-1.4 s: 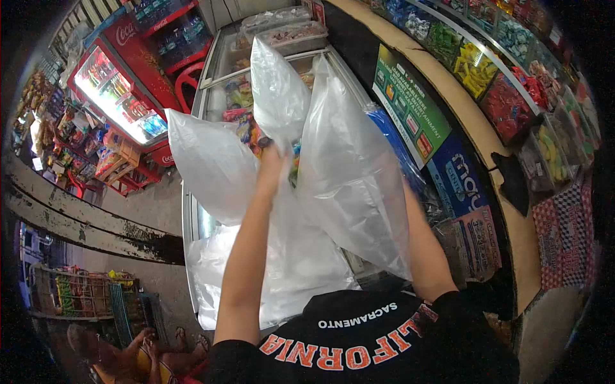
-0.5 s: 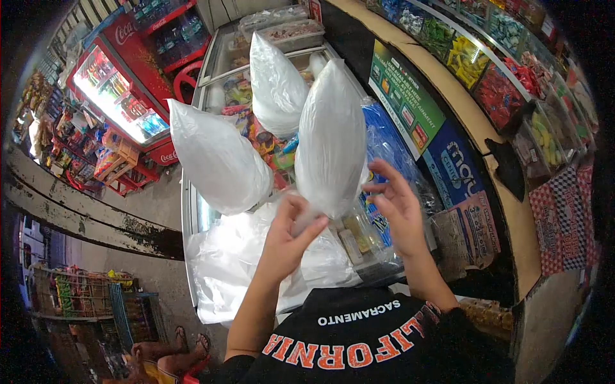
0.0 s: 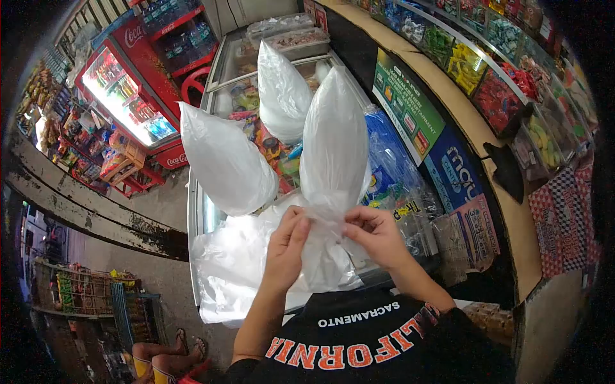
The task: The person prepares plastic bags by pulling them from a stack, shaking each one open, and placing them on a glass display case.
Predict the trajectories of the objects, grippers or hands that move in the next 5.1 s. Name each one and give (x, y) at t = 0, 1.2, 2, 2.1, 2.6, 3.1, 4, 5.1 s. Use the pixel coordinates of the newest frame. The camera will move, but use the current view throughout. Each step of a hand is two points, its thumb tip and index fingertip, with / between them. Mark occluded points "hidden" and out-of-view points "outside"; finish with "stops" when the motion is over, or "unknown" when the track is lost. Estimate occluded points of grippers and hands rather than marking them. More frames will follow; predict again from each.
translucent plastic bag: (325, 245) (323, 140) (347, 167) (343, 163) (337, 160) (326, 133) stops
left hand: (304, 218)/(320, 216) (194, 145)/(217, 112) (320, 206)/(319, 195) (314, 198)/(313, 190) (315, 137)/(312, 131) (349, 129)/(314, 81) (316, 272)/(318, 255) (280, 230)/(284, 226)
right hand: (341, 231)/(335, 219) (448, 91)/(422, 67) (354, 181)/(357, 166) (363, 177)/(363, 171) (363, 150)/(353, 151) (314, 164)/(346, 90) (386, 208)/(389, 188) (335, 233)/(339, 209)

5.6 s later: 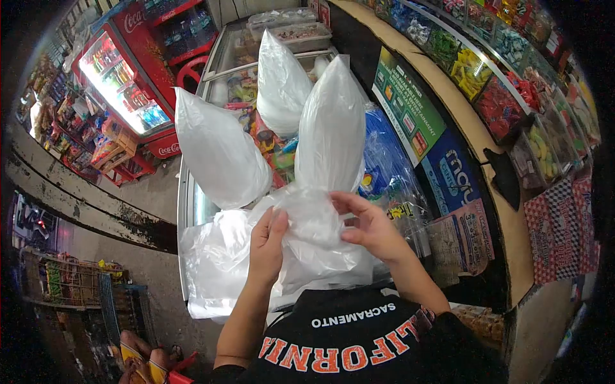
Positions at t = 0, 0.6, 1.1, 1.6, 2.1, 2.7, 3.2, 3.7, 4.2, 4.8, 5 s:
translucent plastic bag: (315, 235) (325, 238) (332, 242) (340, 235) (322, 257) (324, 120) (331, 140) (336, 135) stops
translucent plastic bag: hidden hidden hidden hidden hidden hidden (386, 134) (421, 213) (386, 261) (353, 268) (346, 274)
left hand: (285, 213)/(293, 208) (300, 211)/(297, 195) (337, 215)/(339, 203) (298, 229)/(307, 221) (211, 237)/(233, 241) (294, 156)/(300, 153) (306, 189)/(307, 182) (316, 286)/(305, 217) (355, 295)/(354, 256) (340, 265)/(335, 255) (312, 295)/(306, 293)
right hand: (337, 232)/(331, 210) (346, 217)/(344, 215) (347, 213)/(346, 209) (392, 178)/(380, 181) (408, 231)/(392, 219) (377, 147)/(370, 131) (360, 168)/(354, 165) (409, 262)/(400, 246) (409, 240)/(407, 230) (368, 264)/(366, 253) (373, 252)/(369, 244)

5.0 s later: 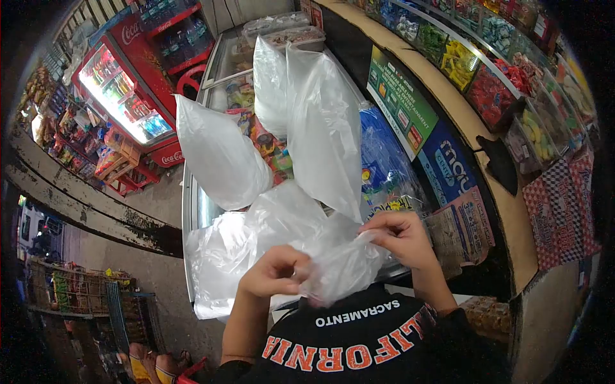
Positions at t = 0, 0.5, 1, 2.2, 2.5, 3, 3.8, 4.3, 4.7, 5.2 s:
translucent plastic bag: (341, 261) (341, 253) (342, 249) (364, 246) (342, 240) (355, 137) (337, 100) (328, 134) (334, 139) (321, 113)
left hand: (307, 280)/(302, 280) (350, 245)/(348, 221) (345, 240)/(335, 210) (303, 278)/(298, 275) (234, 233)/(261, 224) (219, 177)/(238, 160) (309, 188)/(308, 175) (284, 153)/(285, 145) (300, 140)/(301, 138) (348, 108)/(325, 68)
right hand: (368, 240)/(364, 233) (353, 231)/(350, 229) (349, 234)/(343, 227) (427, 185)/(419, 204) (446, 198)/(420, 203) (476, 75)/(470, 79) (368, 161)/(365, 155) (362, 147)/(364, 143) (347, 141)/(346, 142) (314, 128)/(339, 77)

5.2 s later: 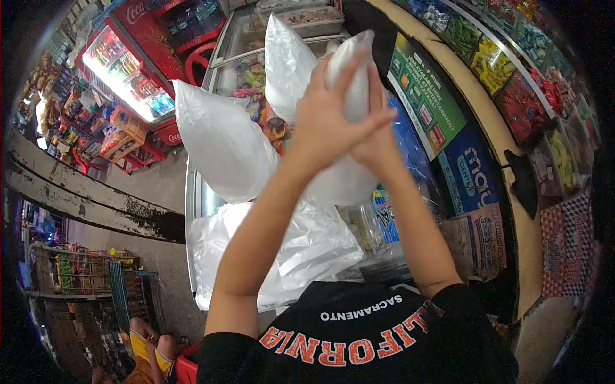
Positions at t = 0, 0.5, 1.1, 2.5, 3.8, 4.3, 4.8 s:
translucent plastic bag: (348, 115) (343, 128) stops
translucent plastic bag: hidden hidden (304, 226) (297, 240) (323, 245) (332, 228) (280, 231)
left hand: (378, 109)/(353, 57) (349, 222)/(336, 186) (308, 240)/(307, 234) (307, 217)/(315, 204) (322, 230)/(321, 213) (276, 235)/(278, 223) (167, 253)/(180, 229)
right hand: (334, 126)/(368, 68) (349, 186)/(376, 154) (373, 214)/(374, 186) (324, 229)/(321, 223) (353, 208)/(340, 222) (438, 158)/(438, 178) (446, 170)/(436, 170)

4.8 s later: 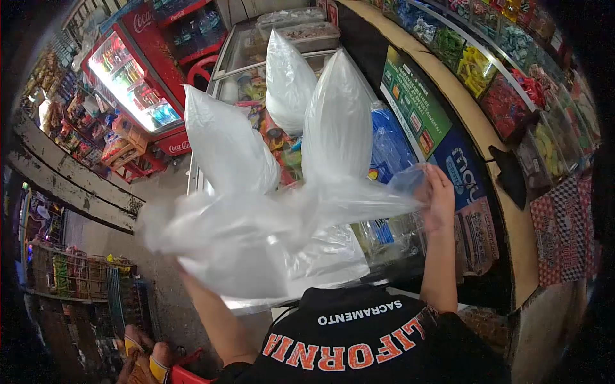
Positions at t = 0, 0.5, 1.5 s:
translucent plastic bag: (279, 221) (263, 228) (318, 115)
left hand: (170, 243)/(184, 221) (255, 233)/(239, 206) (284, 124)/(294, 117)
right hand: (431, 166)/(422, 167) (358, 205)/(351, 204) (398, 97)/(381, 87)

